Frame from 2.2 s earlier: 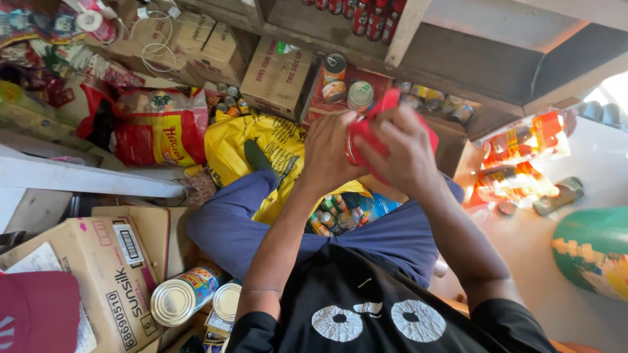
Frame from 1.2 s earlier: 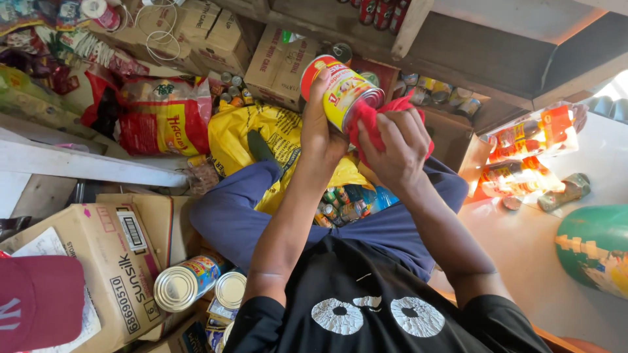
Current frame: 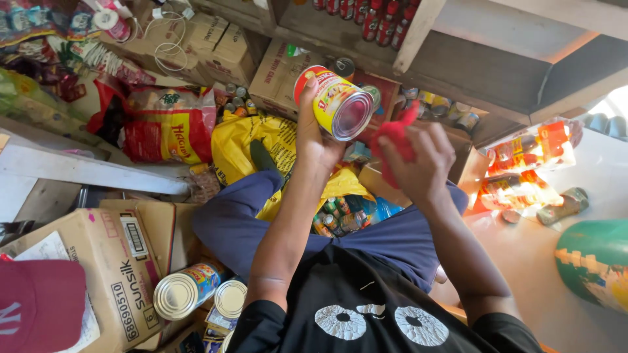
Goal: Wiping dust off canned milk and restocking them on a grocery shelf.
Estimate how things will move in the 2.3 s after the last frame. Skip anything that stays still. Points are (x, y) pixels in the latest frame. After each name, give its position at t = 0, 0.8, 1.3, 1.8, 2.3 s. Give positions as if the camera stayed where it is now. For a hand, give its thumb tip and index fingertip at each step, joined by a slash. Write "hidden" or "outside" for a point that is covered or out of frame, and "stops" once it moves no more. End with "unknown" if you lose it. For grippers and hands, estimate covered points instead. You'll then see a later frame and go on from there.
red cloth: (394, 142) (363, 156) (365, 167) (393, 161) (376, 164)
yellow and red Alaska milk can: (334, 102) (343, 112) (339, 112) (337, 128) (365, 130)
left hand: (308, 79)/(332, 79) (325, 91)/(346, 91) (326, 96)/(330, 88) (322, 107)/(312, 92) (385, 137)/(353, 96)
right hand: (385, 135)/(405, 127) (349, 147)/(366, 138) (354, 151)/(368, 145) (406, 131)/(403, 125) (392, 146)/(385, 118)

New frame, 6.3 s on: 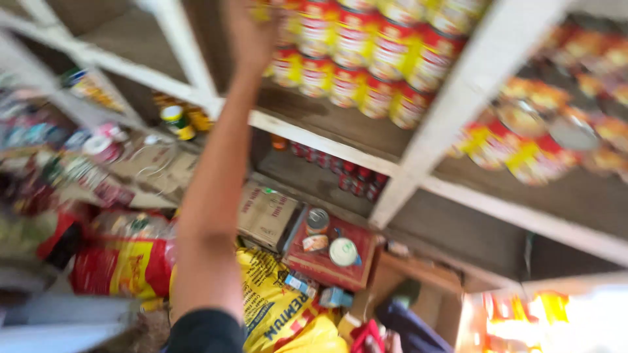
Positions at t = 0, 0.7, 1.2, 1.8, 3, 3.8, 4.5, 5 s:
red cloth: (368, 338) outside (598, 162) outside outside outside outside outside
yellow and red Alaska milk can: (549, 152) (549, 152) (539, 142) (599, 218) outside outside outside outside
left hand: (277, 10)/outside (305, 331)/(292, 306) (298, 345)/(283, 319) outside/(326, 323) outside outside outside outside
right hand: (370, 335)/(381, 327) outside (529, 148)/(587, 140) outside outside outside outside outside

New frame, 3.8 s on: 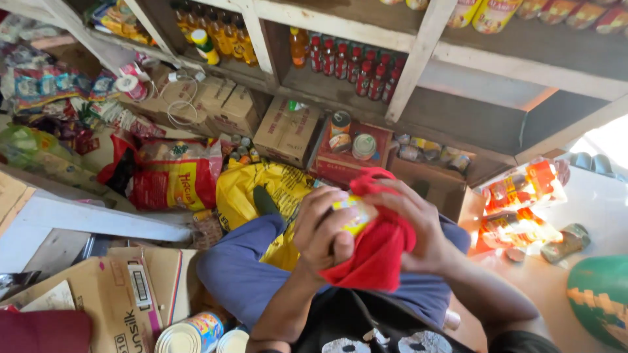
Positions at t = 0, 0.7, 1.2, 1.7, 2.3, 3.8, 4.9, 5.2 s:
red cloth: (378, 240) (360, 198) (396, 216) (410, 204) (366, 230) (369, 198) (357, 198) (375, 185)
yellow and red Alaska milk can: (351, 214) (347, 205) (346, 201) (365, 184) (334, 165) (338, 165) (367, 185) (361, 199)
left hand: (337, 223)/(343, 205) (332, 185)/(337, 183) (311, 181)/(323, 178) (365, 199)/(333, 154) (314, 161)/(337, 144) (335, 159)/(343, 151) (373, 209)/(365, 178) (380, 215)/(364, 172)
right hand: (370, 241)/(374, 194) (358, 244)/(352, 205) (380, 217)/(376, 201) (379, 215)/(385, 188) (362, 206)/(382, 174) (376, 175)/(386, 167) (366, 211)/(372, 196) (380, 184)/(390, 170)

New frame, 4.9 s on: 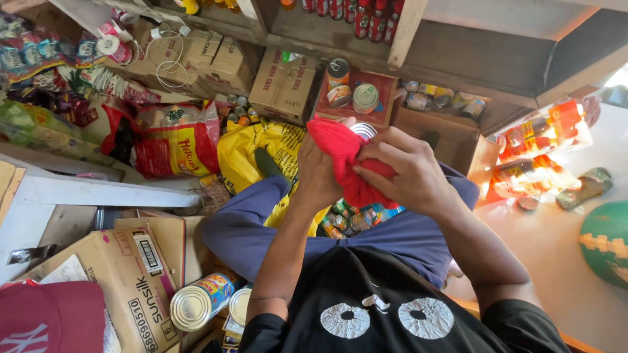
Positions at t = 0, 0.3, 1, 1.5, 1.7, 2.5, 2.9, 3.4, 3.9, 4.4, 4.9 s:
red cloth: (345, 157) (367, 140) (377, 155) (420, 122) (480, 91) (392, 135) (399, 146) (416, 146) (413, 163) (377, 158) (391, 175)
yellow and red Alaska milk can: (359, 139) (353, 156) (352, 156) (350, 165) (337, 164) (358, 170) (358, 161) (368, 182) (361, 168) (342, 151) (357, 170)
left hand: (366, 166)/(355, 132) (374, 173)/(353, 125) (363, 172)/(352, 126) (365, 173)/(351, 133) (348, 172)/(335, 136) (360, 159)/(354, 135) (372, 156)/(352, 124) (385, 199)/(357, 139) (360, 183)/(355, 139) (332, 165)/(335, 124) (352, 173)/(357, 140)
right hand: (357, 170)/(361, 153) (372, 139)/(383, 122) (374, 157)/(386, 145) (441, 89)/(444, 82) (574, 100)/(532, 64) (379, 146)/(396, 121) (374, 165)/(390, 142) (368, 161)/(385, 126) (389, 157)/(421, 130) (371, 170)/(390, 145) (380, 177)/(400, 157)

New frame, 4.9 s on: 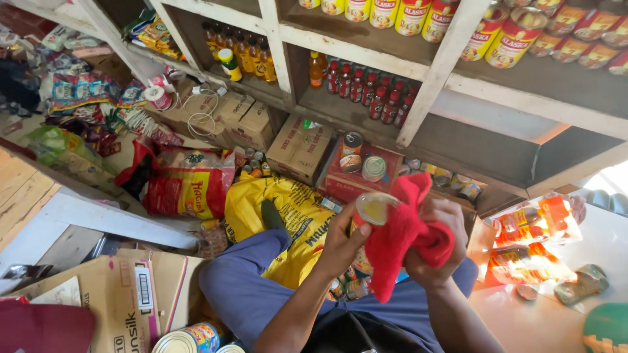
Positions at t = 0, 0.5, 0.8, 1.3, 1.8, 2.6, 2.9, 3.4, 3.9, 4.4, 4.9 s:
red cloth: (404, 233) (404, 225) (369, 268) (404, 250) (392, 255) (428, 239) (394, 262) (361, 271) (391, 217) (400, 210) (388, 208)
yellow and red Alaska milk can: (373, 226) (374, 219) (344, 201) (380, 215) (366, 216) (382, 228) (370, 209) (345, 185) (358, 184) (358, 181) (355, 177)
left hand: (369, 226)/(375, 199) (364, 220)/(376, 191) (332, 193)/(341, 173) (379, 219)/(382, 190) (363, 212)/(364, 182) (389, 235)/(381, 186) (367, 217)/(369, 177) (325, 171)/(346, 155) (342, 174)/(356, 160) (345, 173)/(357, 162) (337, 171)/(356, 160)
right hand: (394, 234)/(413, 218) (398, 230)/(416, 211) (368, 283)/(375, 263) (409, 238)/(422, 221) (398, 239)/(405, 224) (421, 219)/(434, 204) (400, 256)/(407, 235) (367, 270)/(376, 252) (383, 218)/(403, 210) (396, 201)/(411, 191) (389, 202)/(400, 190)

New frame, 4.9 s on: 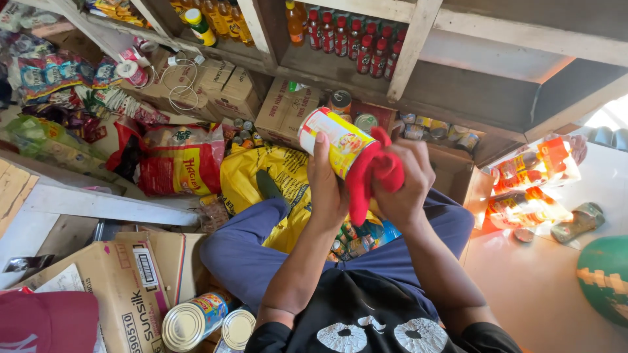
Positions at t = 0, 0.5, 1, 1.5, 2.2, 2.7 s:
red cloth: (373, 172) (365, 179) (364, 184) (342, 151) (366, 161) (395, 145)
yellow and red Alaska milk can: (337, 142) (334, 144) (322, 138) (322, 148) (320, 147) (358, 132)
left hand: (317, 138)/(337, 124) (310, 136)/(336, 127) (334, 142)/(308, 122) (341, 162)/(316, 125) (340, 167)/(311, 125) (357, 147)/(333, 104)
right hand: (374, 165)/(384, 151) (369, 169)/(378, 158) (370, 186)/(374, 167) (341, 156)/(349, 127) (368, 167)/(370, 140) (382, 140)/(383, 129)

